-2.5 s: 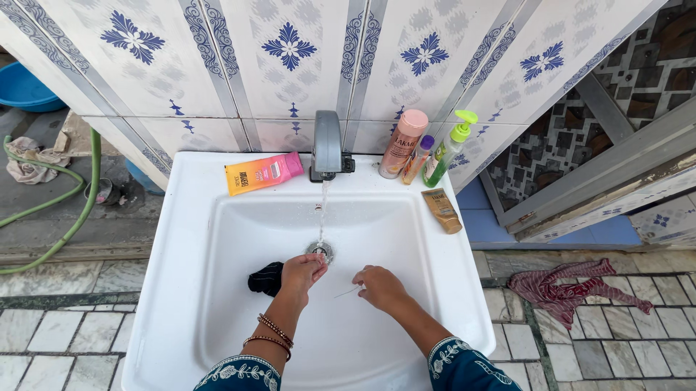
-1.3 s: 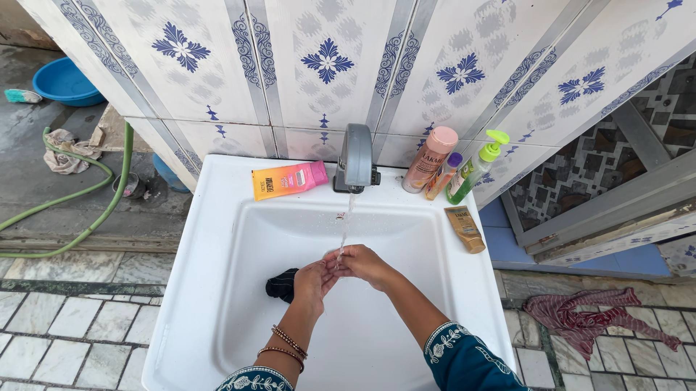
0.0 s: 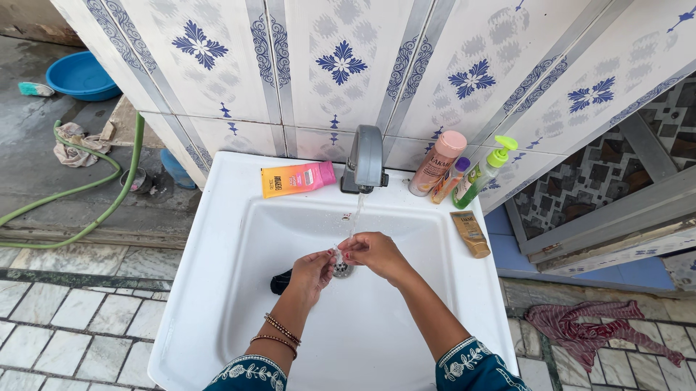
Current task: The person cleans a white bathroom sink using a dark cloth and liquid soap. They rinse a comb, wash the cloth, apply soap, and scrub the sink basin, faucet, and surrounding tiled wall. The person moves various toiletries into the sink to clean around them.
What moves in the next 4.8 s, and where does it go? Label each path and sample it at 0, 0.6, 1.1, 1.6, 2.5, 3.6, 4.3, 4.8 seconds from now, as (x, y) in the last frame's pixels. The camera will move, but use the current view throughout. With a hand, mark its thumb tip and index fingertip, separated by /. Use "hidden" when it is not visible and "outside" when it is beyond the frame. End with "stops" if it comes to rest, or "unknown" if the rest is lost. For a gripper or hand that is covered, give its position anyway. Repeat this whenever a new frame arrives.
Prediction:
dark cloth: (281, 282) (281, 282) (281, 282) (281, 282) (281, 282) (365, 264) (351, 263) (360, 274)
thin small pin: (340, 252) hidden hidden hidden (453, 248) hidden hidden hidden
left hand: (329, 253)/(334, 254) (308, 242)/(315, 244) (330, 249)/(335, 251) (337, 254)/(350, 253) (344, 260)/(356, 263) (342, 253)/(343, 252) (329, 252)/(337, 253) (336, 253)/(342, 259)
right hand: (347, 254)/(342, 250) (317, 272)/(308, 258) (323, 281)/(322, 277) (353, 264)/(351, 257) (459, 248)/(460, 243) (360, 260)/(353, 244) (349, 246)/(344, 243) (528, 250)/(519, 241)

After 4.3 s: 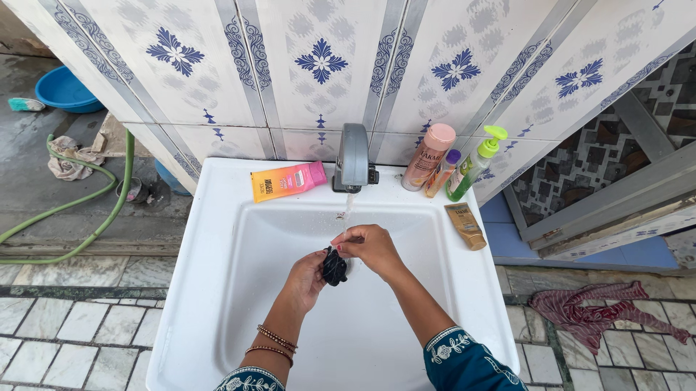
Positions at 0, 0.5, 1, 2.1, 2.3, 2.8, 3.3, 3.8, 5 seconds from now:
dark cloth: (334, 266) (346, 275) (352, 270) (361, 247) (363, 242) (357, 251) (365, 245) (354, 246) (364, 269)
green pump soap bottle: (471, 168) (471, 168) (471, 168) (471, 168) (471, 168) (471, 168) (471, 168) (471, 168) (480, 236)
left hand: (323, 253)/(331, 254) (330, 253)/(337, 259) (337, 247)/(343, 253) (328, 219)/(330, 211) (332, 227)/(349, 227) (325, 223)/(349, 223) (350, 226)/(352, 216) (340, 231)/(340, 229) (350, 243)/(353, 243)
right hand: (340, 246)/(335, 244) (520, 238)/(511, 229) (462, 258)/(448, 243) (348, 231)/(332, 224) (357, 213)/(346, 223) (351, 219)/(346, 214) (375, 189)/(374, 166) (375, 169)/(375, 166) (480, 220)/(518, 191)

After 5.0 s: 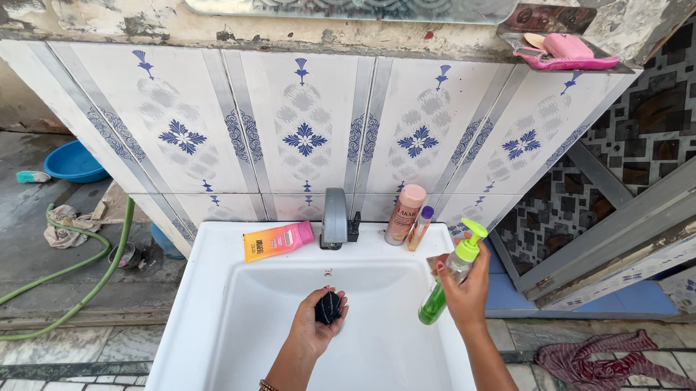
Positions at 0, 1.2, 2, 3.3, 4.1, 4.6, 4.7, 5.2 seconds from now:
dark cloth: (327, 308) (324, 317) (289, 309) (316, 308) (325, 303) (325, 281) (322, 278) (328, 271)
green pump soap bottle: (448, 278) (362, 366) (340, 333) hidden (344, 336) stops
left hand: (328, 290)/(331, 291) (309, 297)/(326, 291) (272, 288)/(286, 279) (311, 285)/(325, 276) (313, 273)/(330, 266) (310, 261)/(317, 271) (309, 259)/(315, 268) (320, 250)/(326, 259)
right hand: (440, 263)/(469, 235) (345, 355)/(341, 302) (324, 315)/(336, 295) (314, 288)/(310, 262) (332, 273)/(323, 252) (348, 225)/(349, 209) (349, 227)/(349, 215) (347, 228)/(349, 218)

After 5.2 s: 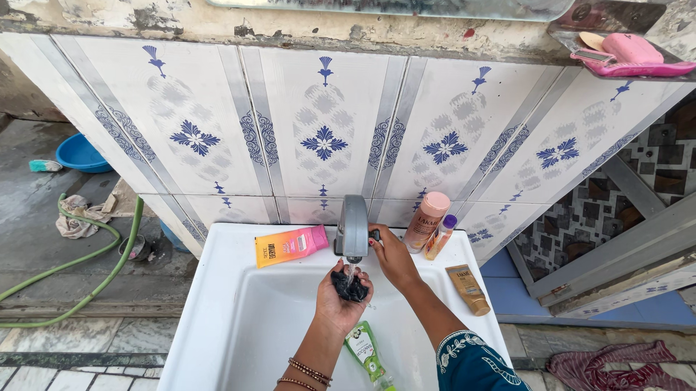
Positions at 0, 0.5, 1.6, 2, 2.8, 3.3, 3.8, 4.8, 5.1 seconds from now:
dark cloth: (348, 285) (332, 300) (350, 316) (357, 322) (320, 311) (341, 318) hidden hidden hidden
pink and orange tube: (290, 245) (290, 245) (290, 245) (287, 241) (323, 364) stops
left hand: (341, 262)/(347, 272) (328, 285)/(337, 271) (310, 294)/(310, 281) (285, 270)/(283, 235) (305, 299)/(325, 290) (324, 274)/(334, 271) (332, 221)/(356, 232) (328, 241)/(341, 247) (323, 225)/(335, 220)
right hand: (370, 239)/(371, 229) (333, 306)/(335, 282) (324, 304)/(315, 294) (371, 303)/(355, 322) (313, 323)/(314, 302) (327, 318)/(326, 292) (334, 190)/(325, 204) (328, 195)/(318, 204) (330, 250)/(316, 237)

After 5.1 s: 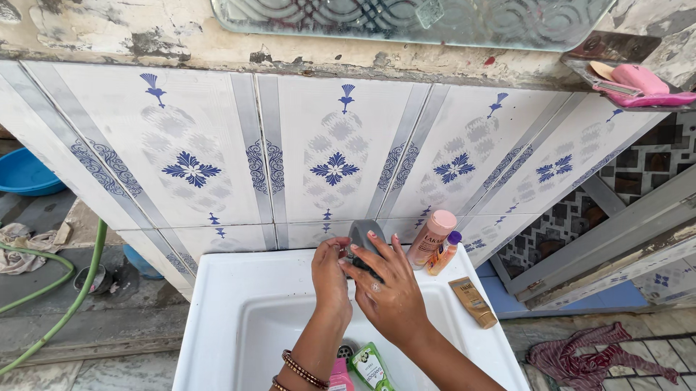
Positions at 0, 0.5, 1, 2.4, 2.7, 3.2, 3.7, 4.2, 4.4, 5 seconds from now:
dark cloth: hidden hidden (377, 265) (388, 231) (385, 243) (380, 305) (363, 297) (349, 290) (380, 278) (353, 298)
left hand: (335, 250)/(347, 244) (368, 231)/(379, 222) (346, 229)/(351, 222) (356, 221)/(376, 229) (356, 220)/(376, 228) (362, 216)/(381, 224) (389, 231)/(385, 234) (386, 228)/(382, 229) stops
right hand: (360, 283)/(343, 271) (361, 221)/(349, 220) (373, 269)/(366, 245) (373, 232)/(375, 225) (372, 242)/(375, 235) (383, 312)/(383, 310) (388, 281)/(387, 263) (385, 265)/(371, 251) (391, 283)/(393, 264) (349, 270)/(349, 283)

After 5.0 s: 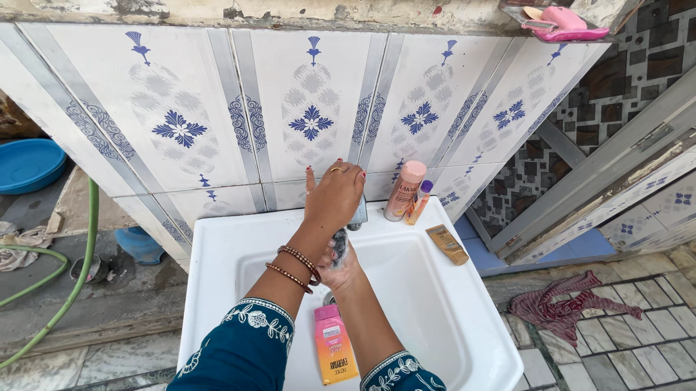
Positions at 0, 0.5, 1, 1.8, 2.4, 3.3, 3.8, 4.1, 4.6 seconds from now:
dark cloth: (339, 245) (348, 235) (333, 247) (331, 181) (337, 177) hidden hidden hidden hidden
left hand: (360, 176)/(360, 177) (358, 174)/(360, 181) (357, 175)/(359, 184) (336, 189)/(354, 187) (334, 189)/(360, 203) (361, 179)/(362, 171) (362, 182)/(356, 165) (365, 184)/(363, 173) (366, 185)/(358, 171)
right hand: (334, 222)/(335, 232) (359, 232)/(373, 216) (372, 219)/(352, 208) (329, 185)/(322, 182) (340, 165)/(329, 178) (345, 205)/(330, 213) (338, 208)/(326, 211) (334, 213)/(325, 212) (325, 237)/(319, 232)

